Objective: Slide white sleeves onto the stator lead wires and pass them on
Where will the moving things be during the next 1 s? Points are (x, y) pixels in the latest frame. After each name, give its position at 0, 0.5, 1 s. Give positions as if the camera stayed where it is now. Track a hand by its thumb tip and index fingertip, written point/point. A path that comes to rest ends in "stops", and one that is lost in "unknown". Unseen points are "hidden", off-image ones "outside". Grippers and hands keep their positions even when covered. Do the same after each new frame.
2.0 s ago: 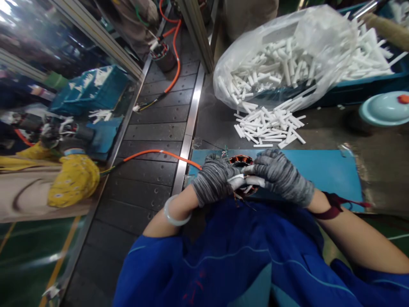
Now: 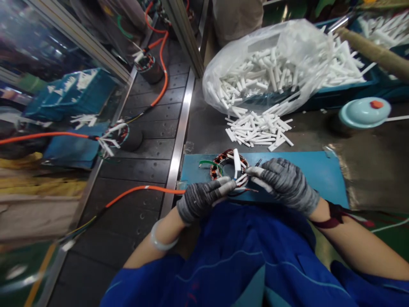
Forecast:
white sleeve: (254, 174) (261, 181) (261, 177)
right hand: (255, 180)/(248, 173) (255, 180)/(254, 183) (267, 159)/(262, 164)

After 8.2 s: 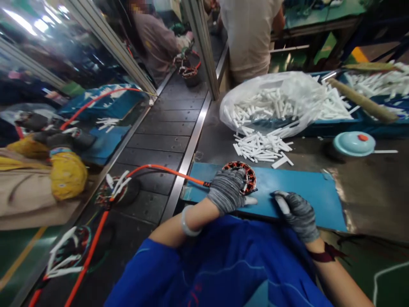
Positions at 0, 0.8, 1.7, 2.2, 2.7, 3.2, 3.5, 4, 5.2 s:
left hand: (255, 201)/(242, 171) (235, 183)/(236, 177) (230, 187)/(229, 187) (231, 186)/(227, 189) (236, 187)/(229, 185) (235, 204)/(241, 179) (220, 196)/(227, 179) unknown
right hand: (278, 198)/(274, 193) (240, 180)/(249, 189) (235, 188)/(231, 187) (232, 186)/(234, 186) (239, 189)/(237, 183) (255, 193)/(253, 183) (253, 191)/(253, 184) (278, 167)/(274, 165) (258, 180)/(259, 181)

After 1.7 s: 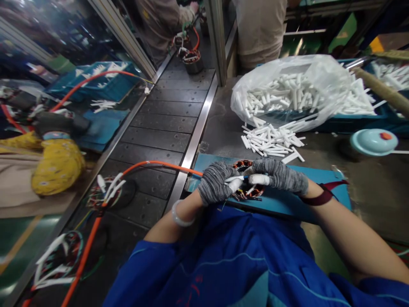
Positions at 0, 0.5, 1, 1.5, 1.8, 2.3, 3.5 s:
left hand: (240, 180)/(238, 180) (241, 180)/(235, 182) (246, 180)/(237, 178) (246, 199)/(252, 172) (227, 188)/(235, 172) unknown
right hand: (249, 182)/(241, 180) (244, 179)/(244, 179) (250, 183)/(247, 176) (268, 188)/(264, 177) (264, 186)/(262, 178) (288, 162)/(284, 159) (272, 175)/(270, 176)

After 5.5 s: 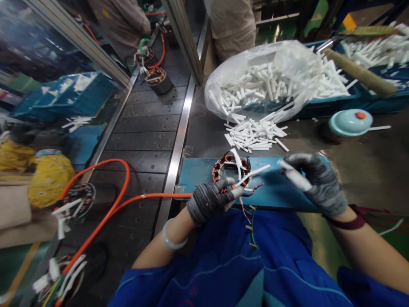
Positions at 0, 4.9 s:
right hand: (282, 171)/(279, 164) (283, 188)/(275, 183)

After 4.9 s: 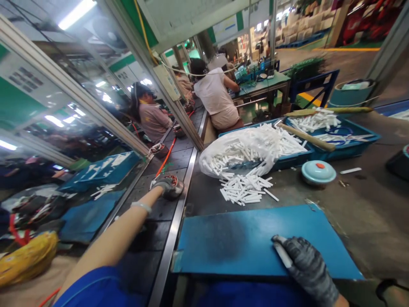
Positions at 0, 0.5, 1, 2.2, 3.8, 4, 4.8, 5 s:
copper-wound stator with orange cable: hidden (200, 226) (228, 232) (224, 232) (227, 227) (225, 231) (222, 232) (222, 233)
white sleeve: hidden hidden hidden hidden hidden hidden (249, 226) (240, 228)
right hand: (283, 245)/(275, 239) (280, 243)/(277, 236) (266, 243)/(257, 233) (221, 237)/(222, 233) unknown

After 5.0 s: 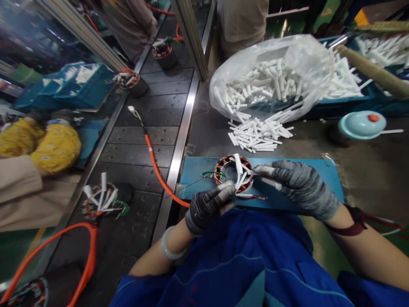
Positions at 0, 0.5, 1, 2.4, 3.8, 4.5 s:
copper-wound stator with orange cable: (234, 175) (235, 174) (235, 174) (234, 174) (234, 175) (208, 176)
white sleeve: (259, 173) (253, 184) (261, 180) (266, 179) (266, 179) (235, 171)
white sleeve: hidden hidden hidden hidden (259, 193) (231, 184)
left hand: (234, 202)/(235, 189) (236, 191)/(242, 179) (237, 188)/(245, 175) (238, 193)/(244, 181) (242, 194)/(241, 183) (219, 193)/(218, 175)
right hand: (264, 177)/(251, 170) (259, 183)/(260, 185) (264, 181)/(261, 183) (277, 153)/(278, 146) unknown

